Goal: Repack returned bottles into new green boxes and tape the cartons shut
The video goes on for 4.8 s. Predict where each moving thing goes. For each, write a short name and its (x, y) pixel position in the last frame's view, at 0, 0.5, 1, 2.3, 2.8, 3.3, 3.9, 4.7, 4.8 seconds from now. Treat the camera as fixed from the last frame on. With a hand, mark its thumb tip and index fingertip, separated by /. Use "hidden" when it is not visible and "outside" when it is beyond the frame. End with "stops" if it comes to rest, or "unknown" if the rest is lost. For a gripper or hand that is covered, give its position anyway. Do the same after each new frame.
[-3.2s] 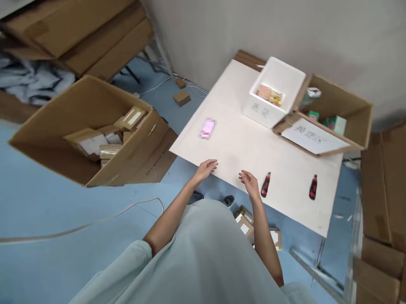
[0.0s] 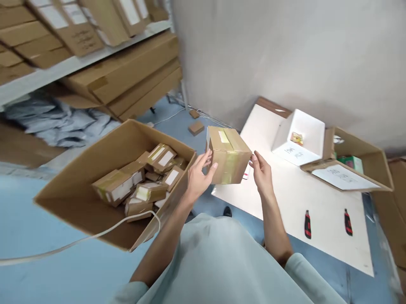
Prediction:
large taped cardboard parcel: (227, 156) (278, 190) (281, 193) (299, 195) stops
small taped cardboard parcel: (161, 158) (161, 158) (161, 158) (155, 156) (152, 160) (138, 171) (211, 167) (295, 200) (294, 199)
left hand: (216, 164)/(212, 149) (279, 200)/(278, 195) (262, 193)/(261, 189) (152, 164)/(153, 168) (151, 171)/(151, 172) (131, 181)/(133, 183) (205, 176)/(202, 179) (298, 219)/(289, 215) (291, 213)/(284, 210)
right hand: (253, 155)/(251, 149) (309, 207)/(303, 205) (282, 189)/(281, 185) (164, 156)/(168, 158) (161, 156)/(166, 151) (150, 166)/(155, 159) (226, 163)/(228, 156) (289, 186)/(288, 181) (283, 185)/(282, 180)

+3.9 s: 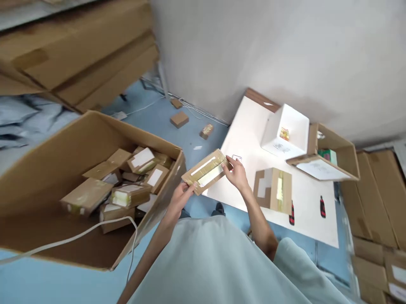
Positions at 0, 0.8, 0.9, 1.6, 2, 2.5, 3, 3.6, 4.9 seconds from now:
large taped cardboard parcel: (274, 189) (274, 189) (274, 189) (274, 189) (274, 189) (274, 189) (274, 189) (274, 189) (289, 192)
small taped cardboard parcel: (206, 171) (286, 195) (284, 195) (269, 193) (269, 193) (269, 193) (269, 193) (269, 193) (284, 193)
long taped cardboard parcel with white label: (87, 196) (87, 196) (87, 196) (87, 196) (87, 196) (91, 197) (90, 199) (147, 162) (268, 180)
left hand: (200, 182)/(195, 183) (287, 213)/(279, 209) (282, 208)/(275, 205) (140, 206)/(139, 208) (129, 201)/(129, 204) (98, 205)/(85, 212) (88, 207)/(84, 210) (126, 175)/(124, 167) (267, 199)/(270, 184)
right hand: (222, 165)/(223, 157) (279, 182)/(278, 177) (274, 181)/(273, 176) (171, 187)/(170, 181) (151, 181)/(152, 179) (132, 186)/(133, 183) (105, 190)/(108, 186) (161, 169)/(168, 159) (287, 212)/(295, 204)

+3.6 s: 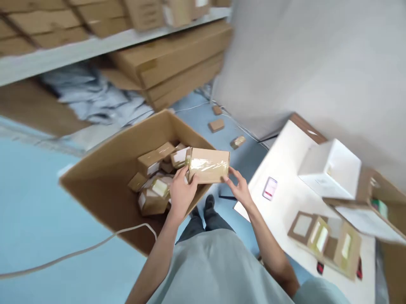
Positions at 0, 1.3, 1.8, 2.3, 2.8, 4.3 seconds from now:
large taped cardboard parcel: (343, 247) (351, 244) (368, 243) (374, 239) (373, 239) (377, 241)
small taped cardboard parcel: (309, 232) (318, 232) (335, 229) (341, 225) stops
long taped cardboard parcel with white label: (209, 165) (302, 211) (321, 210) (324, 209) (327, 211) (322, 217)
left hand: (194, 174)/(191, 165) (299, 232)/(304, 217) (322, 236)/(322, 216) (326, 233)/(326, 214) (327, 233)/(329, 216) (320, 236)/(326, 224)
right hand: (223, 177)/(224, 167) (320, 255)/(331, 249) (340, 248)/(344, 244) (345, 245)/(348, 239) stops

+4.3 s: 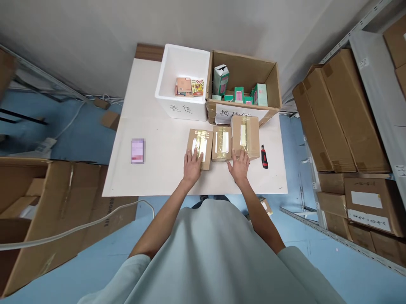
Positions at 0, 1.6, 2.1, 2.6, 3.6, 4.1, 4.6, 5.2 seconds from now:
long taped cardboard parcel with white label: (199, 149) (152, 177) (162, 180) (163, 175) (161, 175) (172, 176) (149, 176) (160, 176)
left hand: (199, 169)/(202, 153) (146, 184)/(149, 171) (150, 182)/(156, 179) (153, 190)/(155, 186) (147, 181)/(153, 179) (165, 185)/(169, 176) (132, 177)/(132, 178) (145, 181)/(145, 178)
right hand: (229, 161)/(233, 150) (182, 188)/(187, 182) (195, 178)/(196, 180) (191, 189)/(192, 188) (197, 179)/(203, 181) (210, 178)/(214, 180) (160, 184)/(165, 181) (188, 176)/(191, 181)

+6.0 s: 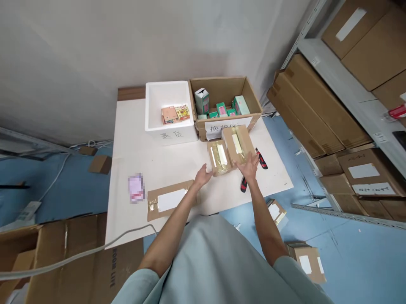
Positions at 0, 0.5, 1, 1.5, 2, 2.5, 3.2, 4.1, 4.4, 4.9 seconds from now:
large taped cardboard parcel: (239, 144) (250, 143) stops
small taped cardboard parcel: (219, 157) (230, 153) stops
long taped cardboard parcel with white label: (171, 200) (171, 200) (171, 200) (169, 201) (161, 203) (157, 205) (155, 208) (158, 208) (161, 206) (174, 200)
red and black utility knife: (244, 183) (244, 183) (246, 177) (236, 191) (195, 189) (157, 204) (148, 213) (177, 203) (189, 198) (203, 192)
left hand: (216, 170)/(209, 163) (227, 167)/(226, 162) (208, 175)/(206, 169) (155, 205)/(152, 198) (155, 208)/(155, 199) (157, 209)/(159, 201) (159, 212)/(160, 203) (157, 212)/(159, 203) (156, 208)/(156, 203) (160, 202)/(159, 203)
right hand: (233, 159)/(249, 153) (246, 157)/(260, 151) (241, 178)/(253, 175) (236, 188)/(239, 187) (201, 190)/(205, 188) (170, 203)/(174, 192) (165, 211)/(163, 203) (194, 201)/(189, 196) (207, 196)/(197, 192) (220, 190)/(206, 189)

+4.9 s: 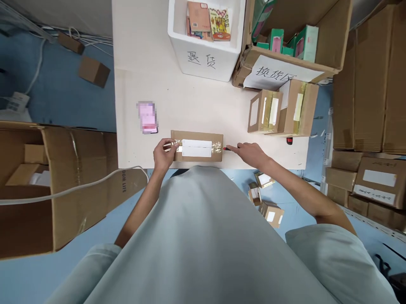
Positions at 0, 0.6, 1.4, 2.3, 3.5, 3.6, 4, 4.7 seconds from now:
long taped cardboard parcel with white label: (197, 147) (196, 147) (188, 144) (207, 141) (206, 143) (207, 142) (206, 140) (204, 140)
red and black utility knife: (229, 149) (226, 150) (222, 145) (204, 154) (189, 158) (190, 159) (231, 157) (227, 145)
left hand: (178, 143)/(175, 143) (179, 142)/(173, 142) (165, 144)/(167, 139) (194, 132)/(196, 128) (193, 133)/(195, 129) (192, 133)/(195, 129) (212, 140)/(218, 135) (222, 144)/(228, 140)
right hand: (244, 152)/(227, 146) (227, 152)/(222, 148) (219, 147)/(219, 145) (201, 160)/(207, 147) (191, 175)/(194, 159) (192, 176)/(194, 160) (227, 165)/(235, 148) (228, 160)/(228, 137)

